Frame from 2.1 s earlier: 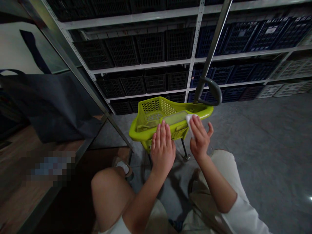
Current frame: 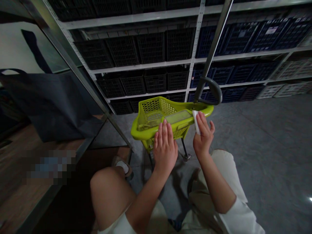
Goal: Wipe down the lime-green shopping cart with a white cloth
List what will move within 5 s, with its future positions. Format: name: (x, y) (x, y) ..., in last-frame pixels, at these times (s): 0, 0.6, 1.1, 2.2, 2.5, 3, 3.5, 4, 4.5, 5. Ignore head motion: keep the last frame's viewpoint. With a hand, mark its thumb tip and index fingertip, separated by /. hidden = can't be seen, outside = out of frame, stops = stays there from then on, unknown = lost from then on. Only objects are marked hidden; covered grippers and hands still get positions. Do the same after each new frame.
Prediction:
white cloth: (196, 121) (197, 120) (199, 119) (176, 124) (187, 121) (178, 126) (179, 124) (192, 118) (198, 119) (183, 121)
right hand: (198, 131)/(195, 115) (198, 130)/(195, 114) (200, 131)/(198, 115) (185, 136)/(179, 126) (191, 135)/(187, 123) (185, 138)/(179, 128) (188, 135)/(181, 125) (195, 131)/(192, 119) (198, 131)/(194, 116) (191, 135)/(184, 121)

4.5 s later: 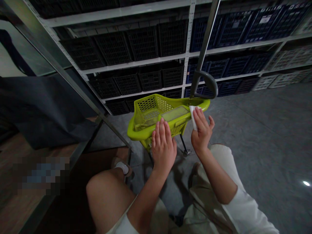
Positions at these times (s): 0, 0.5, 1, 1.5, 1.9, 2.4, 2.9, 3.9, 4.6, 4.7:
white cloth: (194, 116) (178, 118) (169, 123) (169, 122) (192, 114) (192, 115) (178, 117) (168, 120) (193, 116) (192, 117)
right hand: (194, 127)/(188, 113) (186, 132)/(178, 119) (179, 136)/(168, 123) (176, 136)/(167, 123) (194, 128)/(186, 111) (196, 128)/(188, 112) (188, 131)/(179, 118) (180, 136)/(168, 122) (194, 129)/(190, 114) (194, 130)/(190, 113)

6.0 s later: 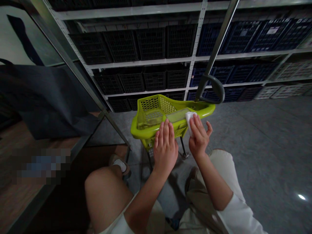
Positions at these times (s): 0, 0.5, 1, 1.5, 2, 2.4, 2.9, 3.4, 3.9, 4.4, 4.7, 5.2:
lime-green shopping cart: (165, 115) (165, 115) (164, 115) (163, 116) (157, 118) (155, 118) (154, 118) stops
white cloth: (189, 118) (195, 118) (194, 117) (199, 113) (183, 125) (195, 120) (193, 122) (186, 121) (185, 122) (190, 121) (184, 120) (184, 120)
left hand: (174, 139)/(170, 122) (174, 140)/(170, 122) (174, 139)/(170, 122) (172, 138)/(168, 122) (176, 139)/(176, 118) (179, 138)/(183, 118) (179, 137)/(181, 118) stops
right hand: (194, 133)/(189, 119) (197, 132)/(193, 115) (196, 131)/(190, 114) (205, 122)/(197, 111) (187, 129)/(180, 119) (201, 131)/(193, 120) (197, 135)/(193, 119) (193, 138)/(189, 123) (193, 138)/(187, 125) (195, 134)/(190, 121) (189, 135)/(183, 124) (192, 135)/(185, 123)

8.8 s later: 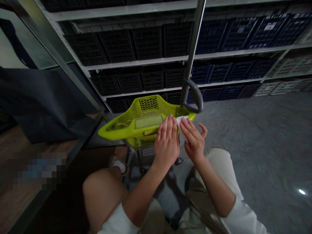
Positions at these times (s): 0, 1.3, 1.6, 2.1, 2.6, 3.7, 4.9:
lime-green shopping cart: (148, 119) (147, 119) (147, 119) (147, 119) (148, 119) (147, 118) (159, 117)
white cloth: (180, 121) (180, 121) (180, 121) (191, 119) (180, 122) (197, 123) (151, 141)
right hand: (190, 136)/(182, 122) (189, 136)/(181, 122) (190, 136)/(181, 123) (195, 135)/(188, 120) (190, 135)/(182, 122) (195, 126)/(197, 115) (158, 143)/(143, 132)

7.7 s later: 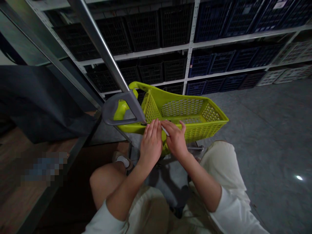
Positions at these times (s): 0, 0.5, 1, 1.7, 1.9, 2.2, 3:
white cloth: (165, 131) (189, 128) (184, 128) (180, 132) (191, 129) (165, 134) (177, 131)
right hand: (172, 134)/(161, 123) (191, 134)/(184, 123) (189, 136)/(182, 123) (185, 136)/(179, 122) (193, 136)/(189, 121) (171, 137)/(161, 123) (183, 136)/(175, 123)

